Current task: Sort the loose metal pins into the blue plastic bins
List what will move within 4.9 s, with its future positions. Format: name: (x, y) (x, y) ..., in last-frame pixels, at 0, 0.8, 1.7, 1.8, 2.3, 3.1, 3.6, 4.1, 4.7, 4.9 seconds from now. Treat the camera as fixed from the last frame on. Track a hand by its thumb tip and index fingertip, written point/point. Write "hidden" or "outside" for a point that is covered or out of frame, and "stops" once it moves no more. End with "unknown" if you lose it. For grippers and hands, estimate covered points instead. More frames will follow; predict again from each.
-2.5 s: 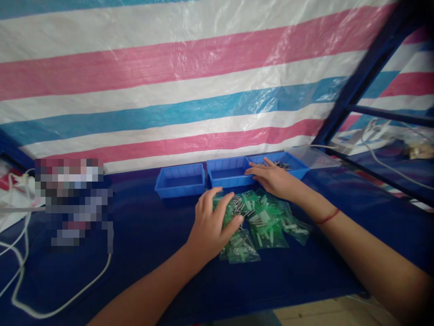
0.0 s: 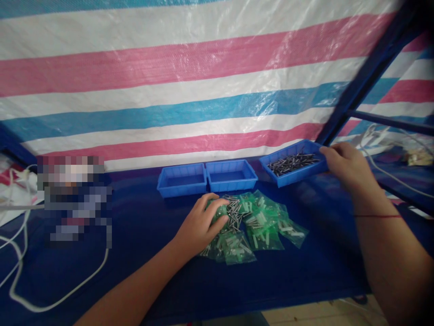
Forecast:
blue plastic bin: (295, 163) (246, 188) (240, 185) (243, 184) (271, 171) (280, 166) (274, 168) (272, 168) (278, 167) (278, 167)
bunch of loose metal pins: (293, 164) (244, 192) (237, 214) (237, 214) (237, 214) (237, 214) (237, 214) (237, 214) (237, 214) (231, 211)
left hand: (226, 218)/(229, 204) (225, 218)/(224, 194) (232, 229)/(231, 205) (232, 228)/(231, 205) (231, 227)/(230, 204) (220, 212)/(226, 203) unknown
right hand: (322, 149)/(324, 155) (258, 161)/(262, 163) (238, 168)/(240, 174) (242, 168)/(243, 172) (274, 148)/(275, 146) (306, 160)/(306, 162) (298, 162)/(299, 166) (296, 164)/(297, 168) (262, 179)/(262, 176) (237, 235)/(225, 197)

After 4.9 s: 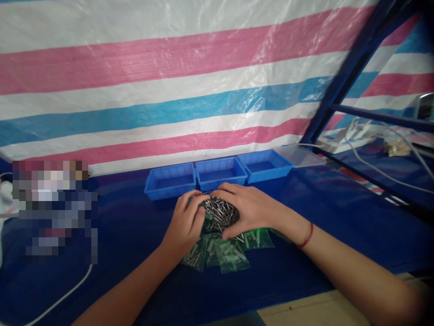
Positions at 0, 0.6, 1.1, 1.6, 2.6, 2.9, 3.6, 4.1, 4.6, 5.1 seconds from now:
bunch of loose metal pins: (221, 212) (225, 217) (227, 214) (225, 209) (219, 213) (218, 216) (214, 209) (215, 211) (217, 207) (223, 223)
small green bag of pins: hidden hidden hidden hidden hidden hidden (195, 215) (195, 210) (196, 202) (203, 198)
small green bag of pins: (233, 257) (233, 257) (233, 257) (231, 248) (234, 253) (234, 256) (229, 249) stops
left hand: (202, 209)/(210, 199) (202, 207)/(209, 200) (205, 274)/(204, 210) (219, 254)/(208, 204) (191, 204)/(192, 207) (195, 210)/(194, 196) (199, 228)/(202, 204) (198, 219)/(194, 206) (187, 199)/(187, 184) (193, 200)/(195, 206)
right hand: (225, 237)/(213, 198) (230, 201)/(226, 198) (252, 252)/(233, 199) (236, 228)/(227, 200) (222, 219)/(216, 200) (226, 251)/(207, 203) (211, 232)/(203, 206) (208, 227)/(202, 203) (209, 216)/(207, 195) (217, 198)/(220, 208)

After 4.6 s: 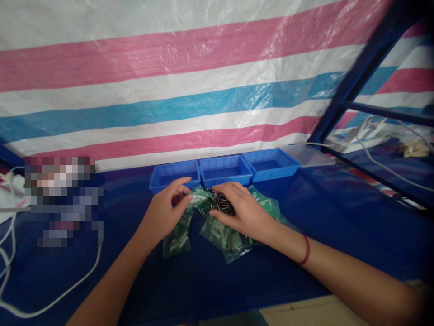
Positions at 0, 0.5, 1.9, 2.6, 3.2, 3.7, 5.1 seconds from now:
bunch of loose metal pins: (221, 205) (224, 222) stops
small green bag of pins: (200, 199) (207, 195) (166, 175) (168, 179) (170, 182) stops
small green bag of pins: (214, 231) (214, 231) (214, 231) (208, 231) (211, 205) (209, 200) (163, 168)
left hand: (191, 196)/(191, 180) (198, 197)/(199, 203) (162, 177)/(158, 168) (186, 191)/(191, 189) (204, 205)/(205, 209) (200, 200)/(203, 203) (161, 176)/(157, 171)
right hand: (214, 214)/(211, 192) (222, 196)/(225, 206) (223, 204)/(214, 199) (213, 243)/(204, 222) (218, 199)/(217, 192) (224, 193)/(222, 198) (225, 201)/(218, 191)

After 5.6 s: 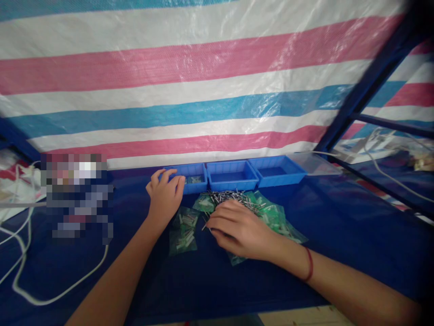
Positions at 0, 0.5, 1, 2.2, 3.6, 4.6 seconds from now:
small green bag of pins: (183, 241) (188, 238) (216, 195) (208, 189) hidden (182, 180)
small green bag of pins: (186, 219) (186, 219) (186, 219) (186, 219) (210, 201) (217, 193)
left hand: (184, 181)/(185, 181) (185, 180)/(190, 179) (210, 201)/(208, 210) (198, 190)/(200, 184) (204, 198)/(209, 203) (208, 198)/(209, 200)
right hand: (212, 236)/(203, 231) (202, 239)/(195, 238) (228, 194)/(226, 198) (231, 193)/(226, 189) (218, 196)/(210, 196) (229, 188)/(225, 190)

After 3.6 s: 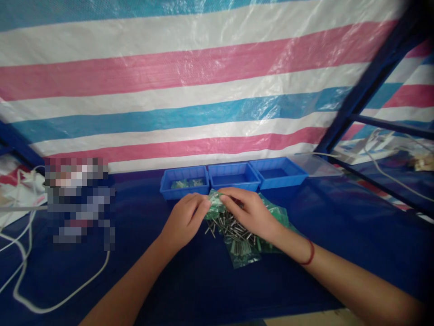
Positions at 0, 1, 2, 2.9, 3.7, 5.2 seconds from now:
small green bag of pins: (214, 204) (220, 196) (200, 179) (196, 182) (196, 182) hidden
small green bag of pins: (212, 208) (212, 208) (212, 208) (213, 211) (218, 200) (190, 181)
left hand: (208, 201)/(212, 206) (212, 201)/(213, 203) (191, 186)/(189, 181) (210, 214)/(205, 211) (209, 202)/(210, 197) (185, 188)/(185, 187)
right hand: (222, 199)/(214, 199) (233, 191)/(228, 193) (234, 194)/(234, 183) (227, 209)/(222, 212) (229, 198)/(230, 206) (239, 188)/(236, 184)

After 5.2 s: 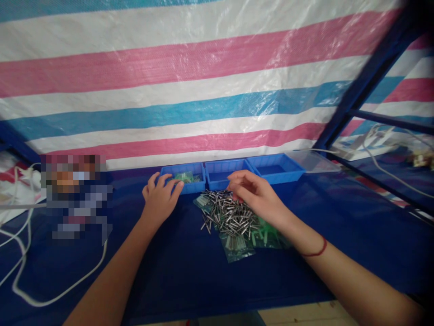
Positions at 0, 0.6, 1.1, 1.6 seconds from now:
small green bag of pins: hidden (268, 206) (239, 189) (221, 199)
left hand: (180, 185)/(180, 184) (241, 245)/(244, 218) (220, 209)/(220, 191) (212, 201)/(214, 209)
right hand: (233, 185)/(230, 181) (259, 196)/(270, 204) (247, 183)/(247, 186) (231, 199)/(231, 202)

